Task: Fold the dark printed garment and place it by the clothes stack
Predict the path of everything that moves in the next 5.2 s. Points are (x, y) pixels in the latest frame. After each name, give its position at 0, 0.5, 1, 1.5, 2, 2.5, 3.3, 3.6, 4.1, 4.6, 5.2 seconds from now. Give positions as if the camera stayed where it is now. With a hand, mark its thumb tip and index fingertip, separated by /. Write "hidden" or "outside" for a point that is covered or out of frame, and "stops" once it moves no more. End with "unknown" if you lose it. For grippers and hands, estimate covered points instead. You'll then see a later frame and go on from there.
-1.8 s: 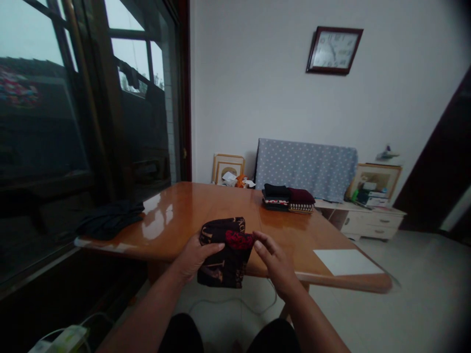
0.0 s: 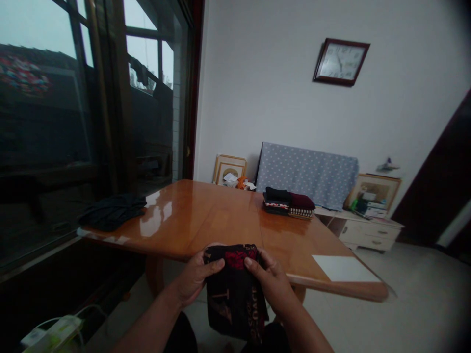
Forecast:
dark printed garment: (235, 290) (237, 299) (231, 264) (228, 255) (236, 257) (239, 262) (241, 264) (241, 264) (240, 267) (243, 269) (246, 271)
left hand: (224, 263)/(229, 252) (239, 290)/(240, 256) (216, 243)/(217, 233) (212, 240)/(212, 232) (219, 243)/(219, 230) (225, 243)/(226, 236) (224, 240)/(225, 239) (230, 243)/(229, 243) (232, 246)/(231, 246) (229, 243)/(229, 243) (227, 243)/(231, 240)
right hand: (249, 262)/(243, 256) (239, 271)/(235, 263) (279, 252)/(260, 247) (248, 281)/(247, 266) (262, 255)/(265, 248) (263, 250)/(261, 249) (272, 253)/(272, 244) (258, 259)/(259, 259) (254, 264)/(256, 262) (261, 259)/(269, 244) (268, 254)/(265, 251)

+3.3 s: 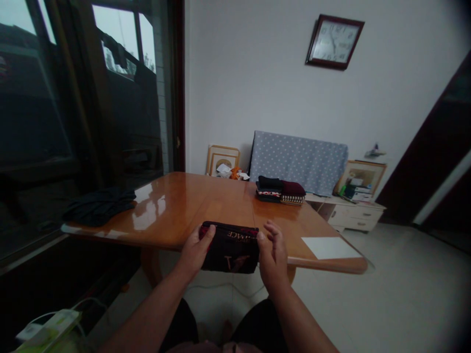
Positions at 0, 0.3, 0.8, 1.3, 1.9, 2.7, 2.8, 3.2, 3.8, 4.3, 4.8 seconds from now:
dark printed garment: (230, 248) (230, 248) (230, 251) (233, 252) (235, 255) stops
left hand: (214, 228)/(216, 227) (220, 230)/(219, 231) (222, 233)/(222, 233) (219, 230)/(220, 230) (217, 230)/(222, 228) (230, 243)/(223, 236) (231, 244)/(223, 237) (231, 245)/(223, 237) (224, 238)/(224, 239) (221, 237)/(221, 236) (217, 234)/(224, 235)
right hand: (261, 236)/(262, 228) (247, 243)/(249, 243) (244, 248)/(247, 246) (250, 243)/(258, 228) (257, 238)/(255, 235) (250, 246)/(252, 247) (247, 248)/(250, 249) (247, 248)/(248, 250) (258, 241)/(260, 246) (264, 243)/(263, 248) (274, 239)/(250, 246)

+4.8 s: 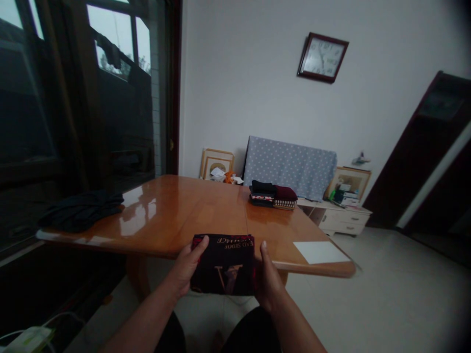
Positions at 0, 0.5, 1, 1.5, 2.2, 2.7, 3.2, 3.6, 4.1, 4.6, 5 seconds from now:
dark printed garment: (224, 265) (226, 266) (226, 269) (238, 244) (233, 231) stops
left hand: (208, 240)/(215, 241) (209, 242)/(213, 240) (207, 239)/(215, 240) (226, 232)/(228, 229) (220, 241)/(227, 230) (208, 222)/(210, 220) (232, 221)/(232, 212) (233, 230)/(232, 218) stops
right hand: (265, 244)/(241, 253) (249, 246)/(245, 247) (249, 252)/(243, 248) (259, 238)/(254, 231) (261, 238)/(260, 238) (252, 229)/(252, 228) (251, 234)/(252, 233) (249, 215)/(246, 215) (228, 219)/(233, 216) stops

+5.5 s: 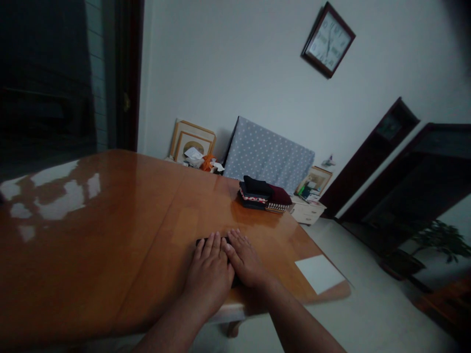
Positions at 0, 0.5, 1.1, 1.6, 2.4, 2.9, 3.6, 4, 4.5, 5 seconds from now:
dark printed garment: (229, 261) (229, 261) (229, 261) (223, 259) (247, 277) (246, 267) (249, 267) (246, 268) (240, 263) (239, 262)
left hand: (230, 263)/(226, 243) (231, 263)/(226, 242) (191, 248)/(191, 236) (206, 249)/(202, 236) (237, 286)/(234, 295) (249, 299)/(243, 294) (242, 251)/(244, 246) (257, 263)/(254, 250) (242, 253)/(243, 244) (240, 257)/(237, 251)
right hand: (227, 248)/(227, 235) (228, 250)/(227, 236) (253, 256)/(250, 239) (228, 294)/(227, 262) (301, 283)/(291, 265) (287, 291)/(279, 273) (293, 273)/(284, 254) (264, 271)/(262, 253) (270, 261)/(263, 255) unknown

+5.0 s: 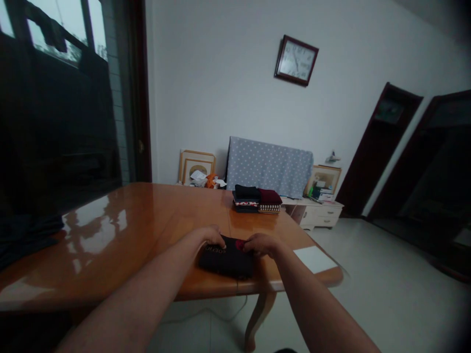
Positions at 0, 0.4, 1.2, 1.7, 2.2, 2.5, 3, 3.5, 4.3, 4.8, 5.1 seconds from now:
dark printed garment: (228, 257) (229, 255) (228, 260) (228, 261) (228, 261) (228, 263) (219, 261) (218, 262) (221, 269) (232, 270) (232, 270)
left hand: (224, 249)/(222, 245) (225, 241)/(226, 234) (212, 269)/(215, 257) (205, 250)/(205, 250) (204, 258)/(206, 254) (206, 260)/(210, 255) (209, 265)/(214, 254) (211, 259)/(214, 254) (215, 253)/(220, 250) (232, 280)/(240, 252) (229, 276)/(240, 256)

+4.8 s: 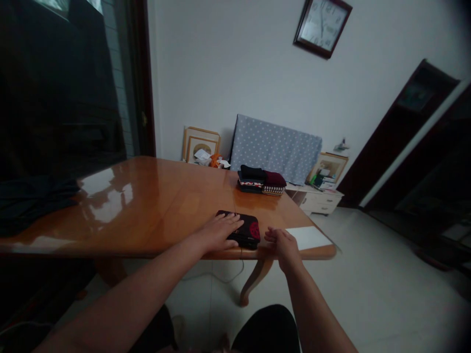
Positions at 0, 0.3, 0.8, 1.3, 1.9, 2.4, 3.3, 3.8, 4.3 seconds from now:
left hand: (237, 246)/(245, 224) (234, 243)/(244, 227) (229, 240)/(246, 232) (230, 242)/(243, 231) (226, 207)/(229, 205) (238, 227)/(236, 216) (240, 244)/(244, 224) (239, 248)/(243, 222) unknown
right hand: (273, 229)/(269, 230) (263, 232)/(262, 242) (259, 237)/(261, 250) (242, 222)/(243, 215) (241, 224)/(245, 216) (242, 225)/(245, 216) (253, 252)/(256, 231) (254, 243)/(256, 228) (263, 229)/(272, 215)

